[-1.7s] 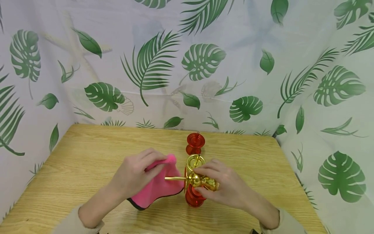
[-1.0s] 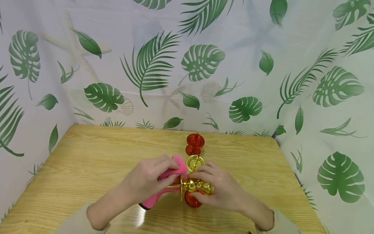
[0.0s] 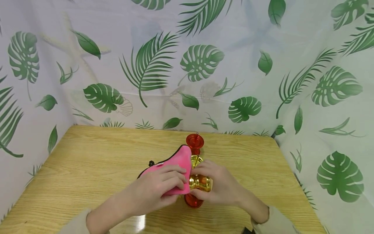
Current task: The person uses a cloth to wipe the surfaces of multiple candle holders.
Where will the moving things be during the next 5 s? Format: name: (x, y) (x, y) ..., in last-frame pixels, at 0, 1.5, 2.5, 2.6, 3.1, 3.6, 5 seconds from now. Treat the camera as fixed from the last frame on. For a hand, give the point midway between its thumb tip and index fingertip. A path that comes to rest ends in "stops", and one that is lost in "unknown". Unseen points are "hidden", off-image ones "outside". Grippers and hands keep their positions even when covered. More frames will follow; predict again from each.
pink cloth with black trim: (172, 169) (172, 184) (169, 166) (169, 168) (174, 184) (157, 190) (166, 184)
gold candle holder: (195, 183) (190, 193) (195, 181) (194, 182) (191, 191) (188, 191) (187, 169)
left hand: (188, 185) (185, 181) (186, 191) (187, 189) (186, 184) (177, 166) (175, 160)
right hand: (195, 179) (193, 183) (193, 176) (193, 178) (192, 184) (191, 184) (193, 161)

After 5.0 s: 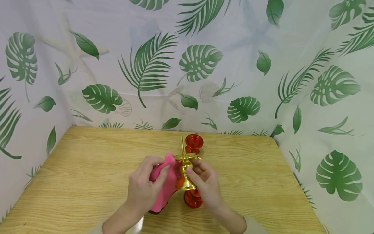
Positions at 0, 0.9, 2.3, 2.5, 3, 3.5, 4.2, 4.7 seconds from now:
pink cloth with black trim: (165, 184) (170, 189) (172, 190) (170, 190) (171, 190) (171, 187) stops
left hand: (174, 160) (187, 168) (187, 168) (186, 168) (186, 169) (188, 170) (183, 167) (186, 169)
right hand: (192, 161) (195, 166) (199, 164) (199, 164) (197, 164) stops

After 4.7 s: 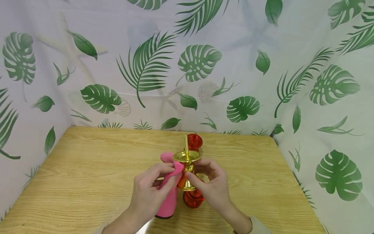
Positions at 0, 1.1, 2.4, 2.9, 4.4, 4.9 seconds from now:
pink cloth with black trim: (169, 189) (166, 188) (164, 185) (151, 183) (147, 180) (148, 179)
gold candle holder: (188, 168) (185, 170) (199, 161) (215, 150) (218, 145) (218, 146)
left hand: (185, 170) (181, 167) (171, 164) (157, 160) (151, 156) (151, 155)
right hand: (196, 164) (192, 165) (207, 150) (222, 142) stops

